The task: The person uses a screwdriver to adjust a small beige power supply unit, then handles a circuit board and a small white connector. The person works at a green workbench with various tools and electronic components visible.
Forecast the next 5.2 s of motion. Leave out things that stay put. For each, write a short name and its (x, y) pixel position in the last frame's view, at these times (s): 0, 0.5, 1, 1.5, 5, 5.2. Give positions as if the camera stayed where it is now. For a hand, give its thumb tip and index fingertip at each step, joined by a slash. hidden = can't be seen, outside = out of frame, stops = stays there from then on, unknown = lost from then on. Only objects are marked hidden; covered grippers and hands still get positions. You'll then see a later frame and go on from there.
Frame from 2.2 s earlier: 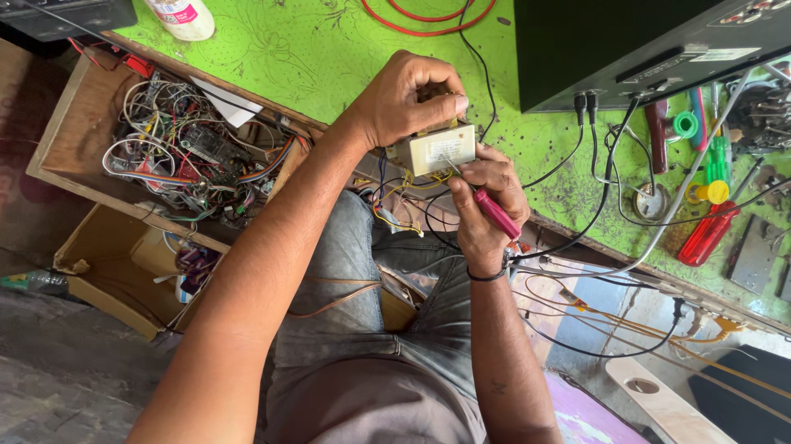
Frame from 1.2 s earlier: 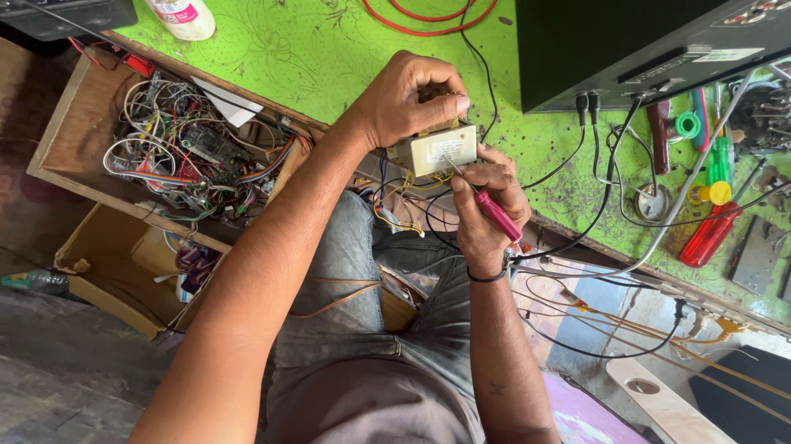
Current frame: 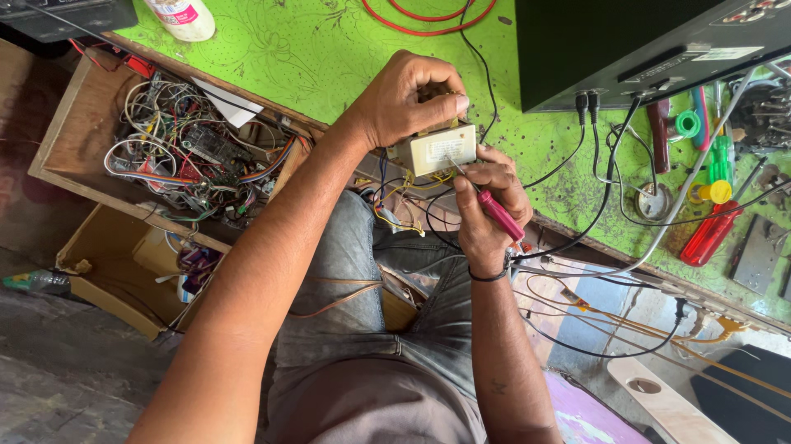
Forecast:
beige power transformer with wires: (441, 148) (440, 146) (438, 143) (417, 173) (385, 187) (387, 186)
pink-handled screwdriver: (494, 210) (493, 208) (500, 207) (445, 223) (399, 230) (400, 230)
left hand: (463, 105)/(455, 111) (463, 103)/(453, 110) (463, 98)/(455, 106) (446, 136)/(442, 136) outside (331, 181)/(341, 150)
right hand: (455, 179)/(468, 181) (454, 177)/(467, 179) (471, 173)/(479, 172) (388, 209)/(466, 160) (351, 218)/(425, 173) (353, 220)/(427, 174)

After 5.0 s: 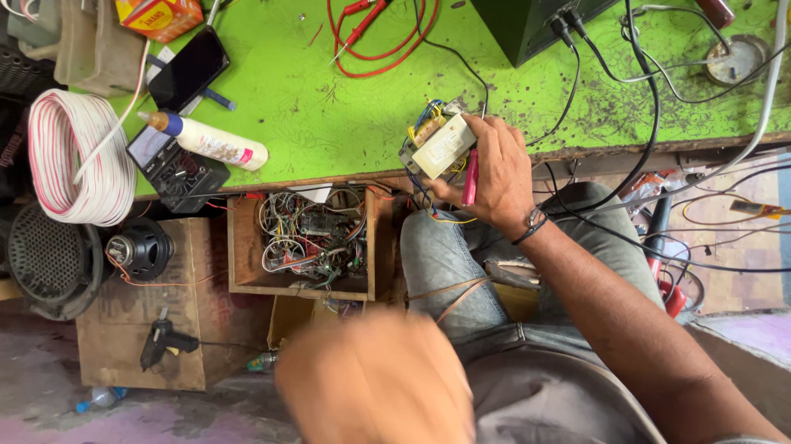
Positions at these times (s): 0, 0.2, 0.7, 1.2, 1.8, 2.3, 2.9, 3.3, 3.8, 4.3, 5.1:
beige power transformer with wires: (441, 144) (443, 143) (446, 139) (447, 134) (451, 135) (454, 134) (454, 132) stops
pink-handled screwdriver: (471, 174) (471, 173) (471, 171) (476, 166) (479, 166) (481, 166) stops
left hand: (362, 440)/(380, 367) (377, 146)/(378, 125) (414, 124)/(432, 84) (418, 118)/(434, 82) (423, 115)/(438, 80) (425, 115)/(439, 79) (426, 113)/(441, 77) (430, 111)/(440, 77) (436, 105)/(442, 75) stops
right hand: (429, 184)/(467, 115) (431, 185)/(469, 115) (425, 182)/(471, 112) (427, 179)/(475, 109) (428, 176)/(477, 107) (431, 175)/(481, 106) (432, 175)/(481, 104) stops

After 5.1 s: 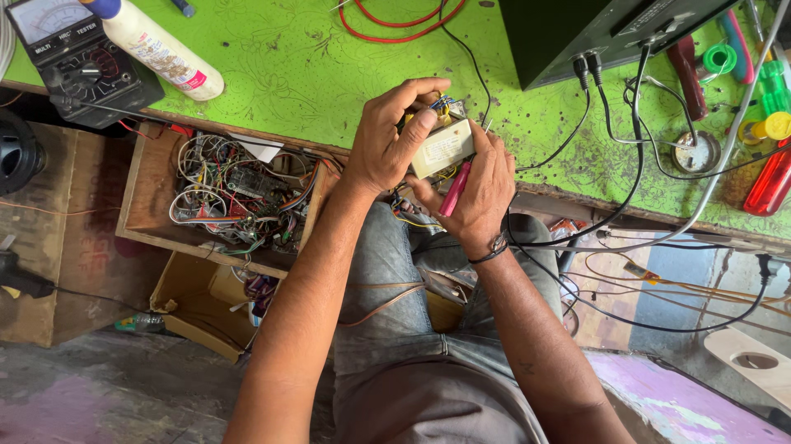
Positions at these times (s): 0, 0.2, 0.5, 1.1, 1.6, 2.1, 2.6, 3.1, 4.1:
pink-handled screwdriver: (456, 186) (456, 186) (457, 186) (481, 194) (501, 177) (472, 198) (503, 177) (491, 159) (493, 195)
right hand: (402, 181)/(474, 123) (401, 181)/(474, 123) (404, 181)/(476, 123) (458, 178)/(499, 132) (478, 147)/(485, 135) (471, 166)/(459, 132) (488, 142)/(490, 115) (458, 124)/(472, 110) (469, 165)/(472, 150)

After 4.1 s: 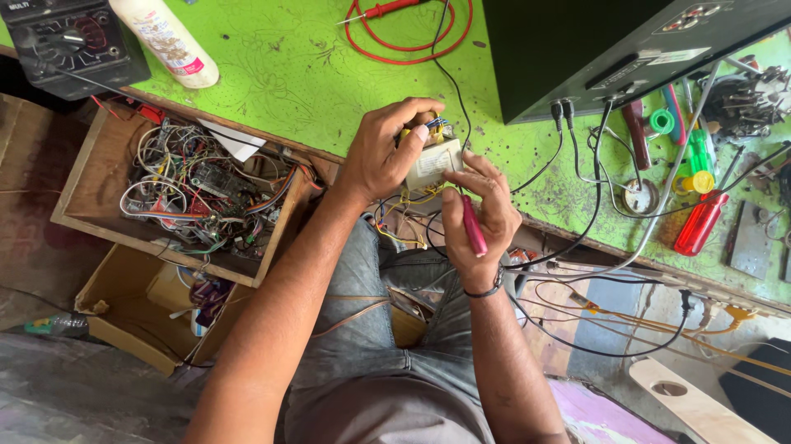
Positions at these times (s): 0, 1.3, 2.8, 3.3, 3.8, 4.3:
beige power transformer with wires: (434, 160) (431, 154) (430, 145) stops
pink-handled screwdriver: (471, 220) (476, 197) (468, 212) (469, 207) (461, 199) (564, 252)
left hand: (424, 128)/(438, 105) (448, 168)/(451, 103) (430, 142)/(429, 104) (430, 142)/(433, 102) (427, 132)/(430, 99) (428, 126)/(432, 101)
right hand: (452, 190)/(456, 177) (451, 172)/(459, 160) (454, 168)/(459, 169) (437, 179)/(449, 172) (437, 161)/(447, 162) (574, 207)/(553, 190)

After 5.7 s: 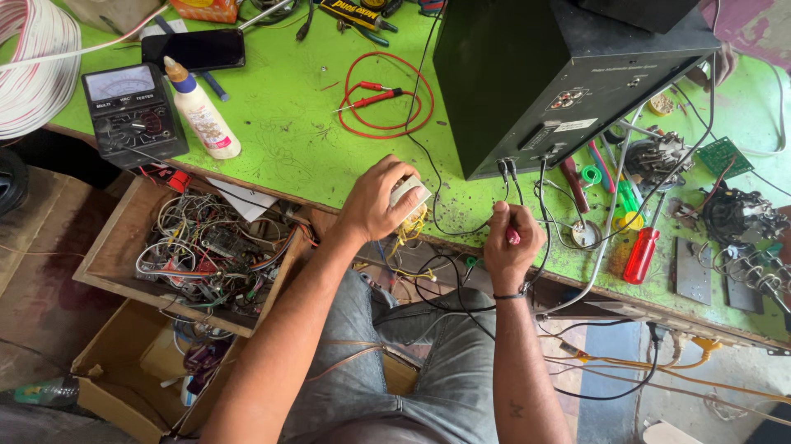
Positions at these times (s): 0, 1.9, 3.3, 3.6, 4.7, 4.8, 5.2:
beige power transformer with wires: (409, 196) hidden (294, 82) stops
pink-handled screwdriver: (512, 232) (497, 236) (480, 232) (479, 233) (476, 232) (480, 235) (642, 231)
right hand: (501, 201)/(500, 215) (492, 202)/(492, 213) (472, 208)/(475, 196) (475, 208)/(477, 201) (474, 205)/(475, 195) (481, 204)/(483, 198) (639, 210)/(639, 217)

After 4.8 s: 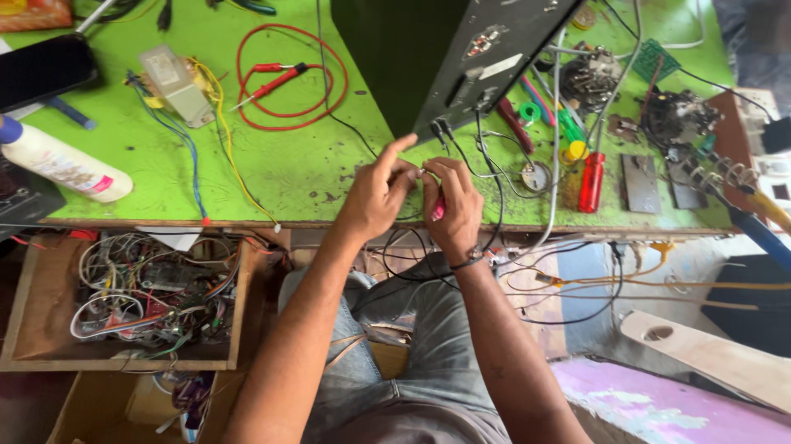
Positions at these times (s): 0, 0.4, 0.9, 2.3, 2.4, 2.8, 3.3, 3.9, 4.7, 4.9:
pink-handled screwdriver: (438, 208) (597, 163) (717, 73) (692, 79) (692, 78) (694, 77) (701, 72) (743, 62) outside (554, 169)
left hand: (410, 173)/(413, 142) (408, 178)/(415, 165) (412, 179)/(414, 164) (415, 176)/(416, 168) (415, 176)/(416, 168) (414, 175)/(416, 167) (414, 176)/(417, 168) (414, 175)/(417, 168) (421, 182)/(418, 172) (426, 187)/(419, 172)
right hand: (431, 175)/(431, 168) (591, 141)/(592, 148) (697, 99)/(722, 89) (673, 98)/(696, 90) (672, 98)/(694, 92) (668, 99)/(693, 94) (670, 92)/(708, 88) (675, 121)/(705, 98) (760, 60)/(736, 57) (575, 148)/(555, 160)

